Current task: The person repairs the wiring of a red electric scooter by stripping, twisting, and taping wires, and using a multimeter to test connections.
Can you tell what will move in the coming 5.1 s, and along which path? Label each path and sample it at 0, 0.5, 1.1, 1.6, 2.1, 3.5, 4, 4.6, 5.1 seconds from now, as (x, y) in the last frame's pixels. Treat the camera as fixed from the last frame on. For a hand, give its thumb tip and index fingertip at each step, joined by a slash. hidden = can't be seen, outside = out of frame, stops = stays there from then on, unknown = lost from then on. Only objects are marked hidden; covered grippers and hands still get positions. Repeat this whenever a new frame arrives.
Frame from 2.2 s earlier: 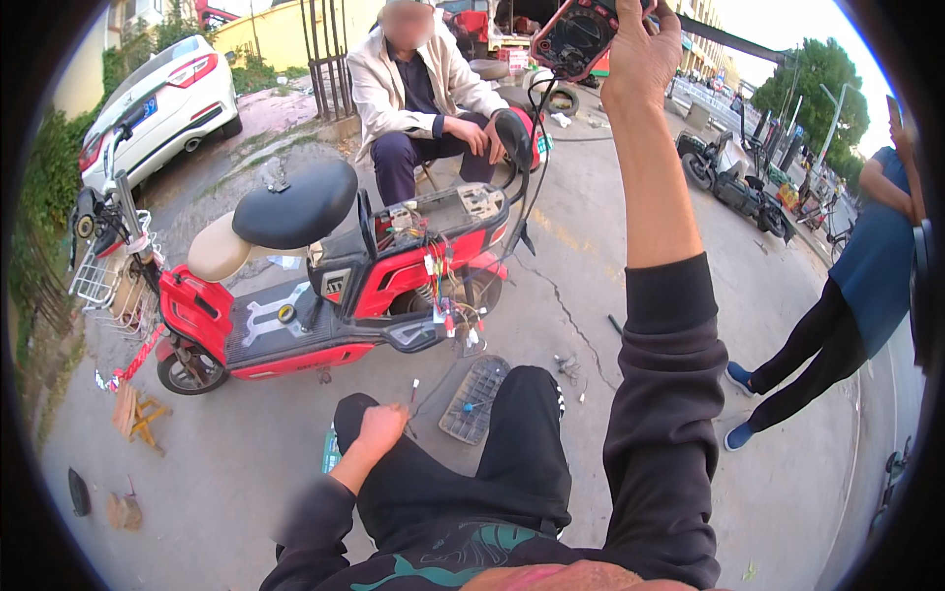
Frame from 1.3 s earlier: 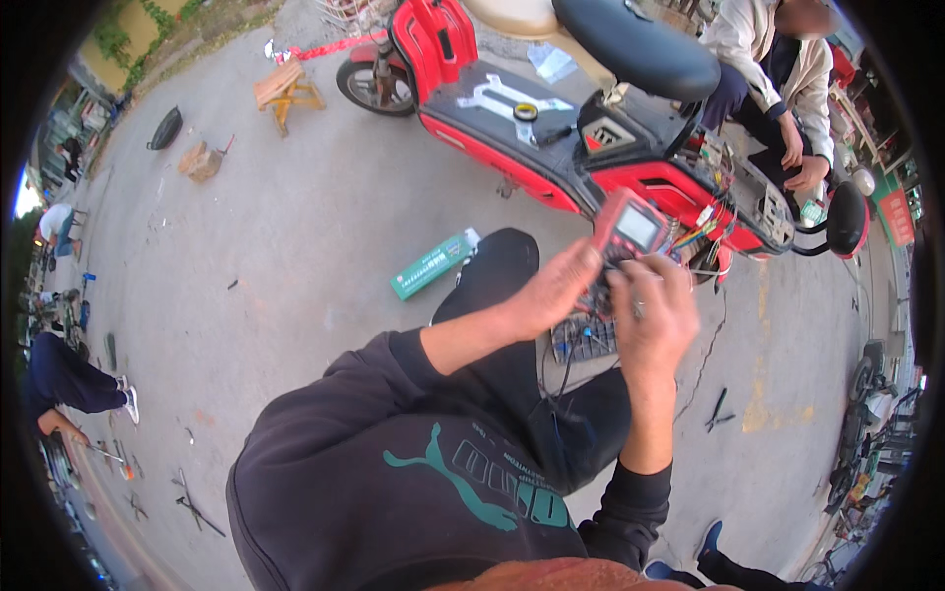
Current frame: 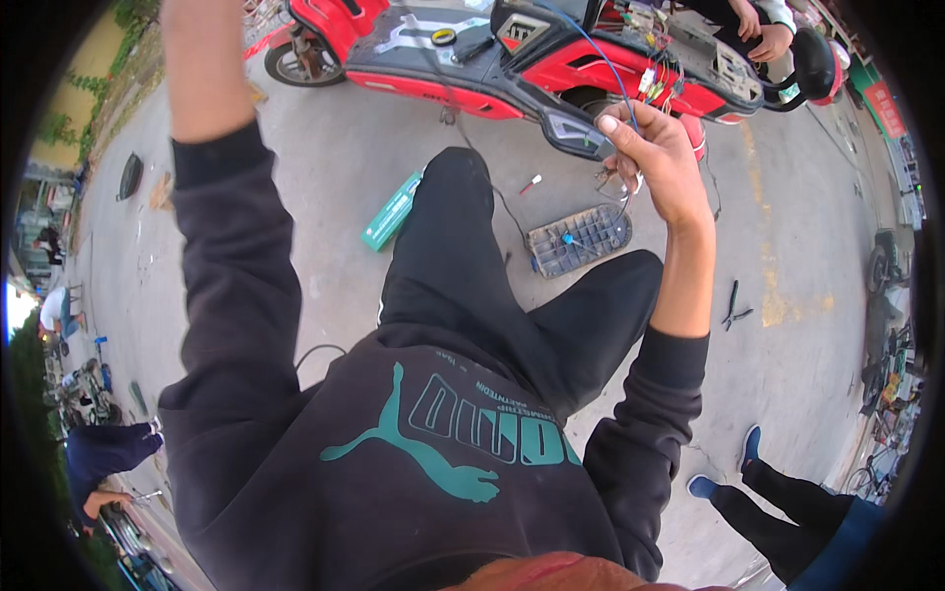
red multimeter: hidden hidden (102, 71) (426, 42) (452, 38) (434, 28) (434, 28) hidden hidden
test probe with black lead: hidden (516, 218) (524, 252) (536, 304) (552, 324) (443, 94) hidden hidden (149, 78)
test probe with blue lead: (628, 126) (617, 224) (494, 209) (583, 303) (602, 323) (617, 70) hidden hidden hidden
right hand: (603, 118)/(599, 121) (587, 205)/(582, 202) (503, 215)/(503, 225) (570, 318)/(564, 314) (590, 368)/(590, 357) (623, 76)/(633, 81) (655, 34)/(660, 34) (674, 87)/(672, 64) outside

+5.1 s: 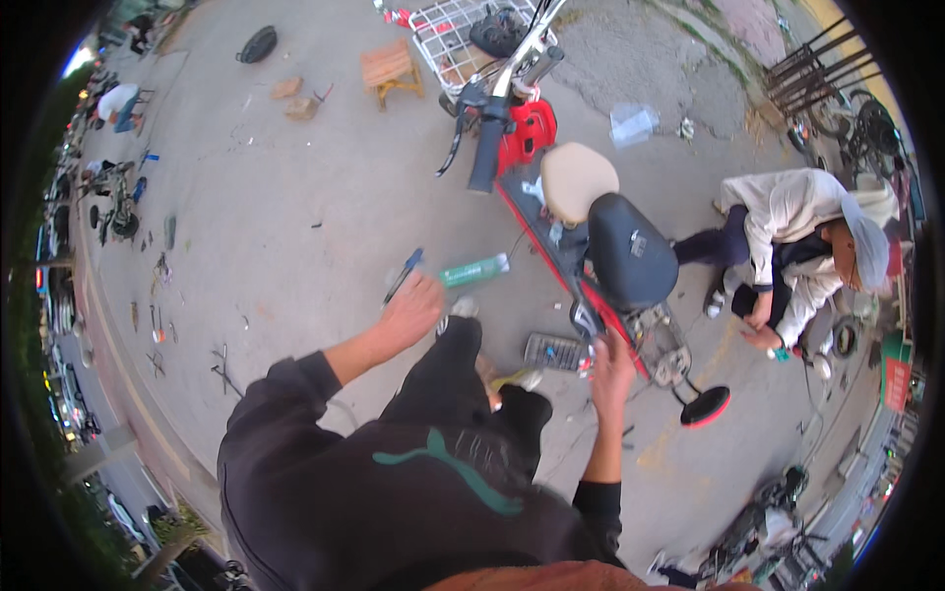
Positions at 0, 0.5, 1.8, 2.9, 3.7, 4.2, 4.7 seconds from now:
test probe with black lead: (403, 275) (377, 203) (430, 54) (492, 45) (493, 37) (493, 44) (501, 46)
left hand: (431, 309)/(432, 297) (401, 228)/(415, 218) (438, 38)/(444, 46) (513, 37)/(512, 48) (515, 39)/(509, 47) (511, 41)/(511, 52) (516, 41)/(515, 53)
right hand: (599, 346)/(610, 330) (372, 183)/(387, 174) (421, 59)/(440, 61) (481, 43)/(495, 51) (479, 35)/(492, 42) (477, 42)/(490, 48) (485, 44)/(499, 48)

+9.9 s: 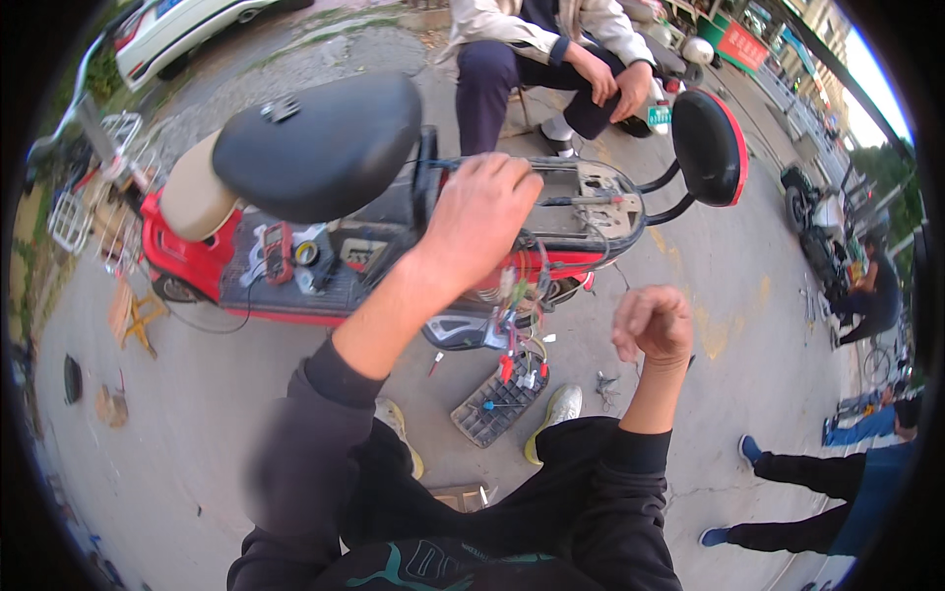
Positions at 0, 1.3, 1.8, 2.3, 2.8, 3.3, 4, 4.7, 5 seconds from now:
test probe with blue lead: hidden (571, 346) (558, 326) (570, 313) (575, 304) (585, 304) (614, 301) hidden hidden
multicolored wire bundle with connectors: (517, 318) (529, 328) (526, 314) (535, 313) (541, 307) (550, 305) (543, 309) (519, 316) (519, 312)
left hand: (524, 213)/(535, 192) (533, 315)/(544, 295) (537, 306)/(539, 298) (538, 309)/(541, 302) (548, 310)/(552, 299) (556, 311)/(554, 307) (544, 286)/(544, 283) (508, 264)/(509, 258) (487, 276)/(490, 265)
right hand: (676, 323)/(629, 334) (569, 353)/(563, 332) (551, 334)/(559, 314) (565, 317)/(564, 299) (577, 313)/(572, 298) (590, 308)/(583, 293) (615, 302)/(613, 288) (475, 432)/(481, 431) (534, 382)/(526, 377)

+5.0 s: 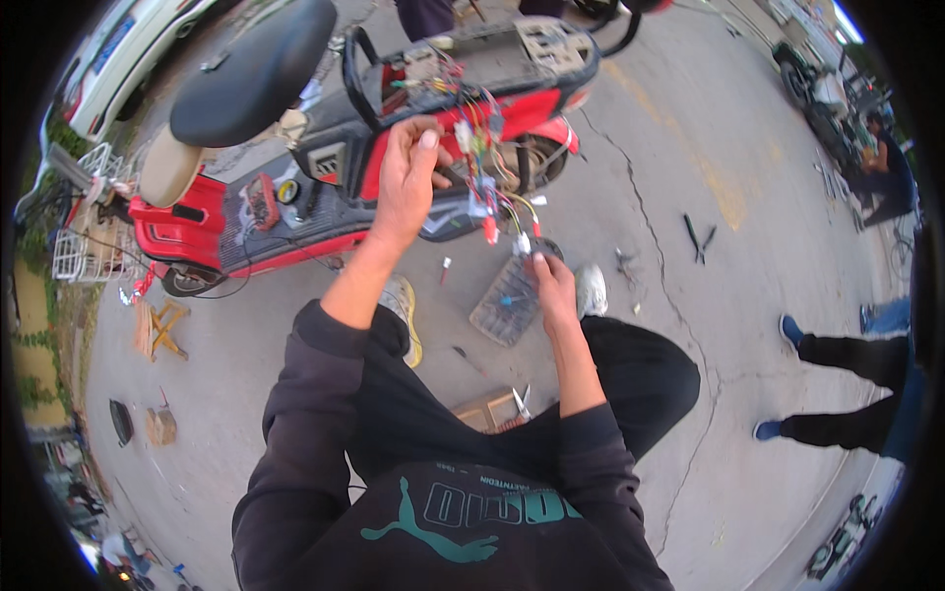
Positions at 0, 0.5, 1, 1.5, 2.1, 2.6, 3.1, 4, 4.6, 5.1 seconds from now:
multicolored wire bundle with connectors: (487, 170) (488, 163) (488, 162) (490, 162) (482, 156) (487, 163) (489, 164) (488, 154) stops
left hand: (432, 133)/(438, 126) (501, 243)/(516, 213) (496, 209)/(499, 206) (500, 211)/(504, 206) (487, 196)/(489, 193) (489, 199)/(490, 192) (494, 200)/(494, 197) (496, 181)/(499, 171) (498, 181)/(505, 171) (501, 183)/(507, 172)
right hand: (536, 255)/(529, 254) (511, 231)/(511, 217) (546, 178)/(530, 175) (524, 193)/(524, 190) (526, 168)/(537, 165) (509, 193)/(504, 192) (510, 194)/(508, 193) (523, 178)/(520, 196) (521, 184)/(523, 168) (529, 192)/(523, 174)

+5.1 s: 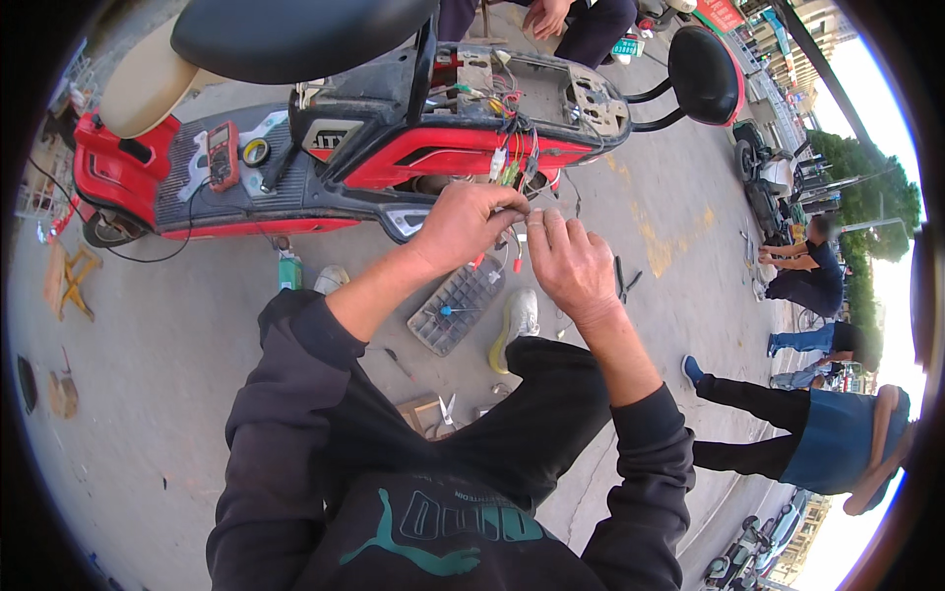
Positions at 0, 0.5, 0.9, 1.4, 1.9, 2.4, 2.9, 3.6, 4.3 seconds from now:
left hand: (516, 215)/(524, 206) (512, 212)/(518, 204) (512, 214)/(520, 206) (512, 210)/(518, 202) (510, 212)/(519, 205) (508, 209)/(518, 201) (508, 211)/(517, 204) (508, 212)/(517, 205) (500, 225)/(510, 207)
right hand: (543, 231)/(543, 215) (532, 229)/(540, 208) (546, 232)/(550, 211) (543, 229)/(543, 216) (545, 230)/(548, 213) (544, 221)/(547, 206) (543, 227)/(545, 223) (536, 225)/(537, 203) (507, 207)/(504, 212)

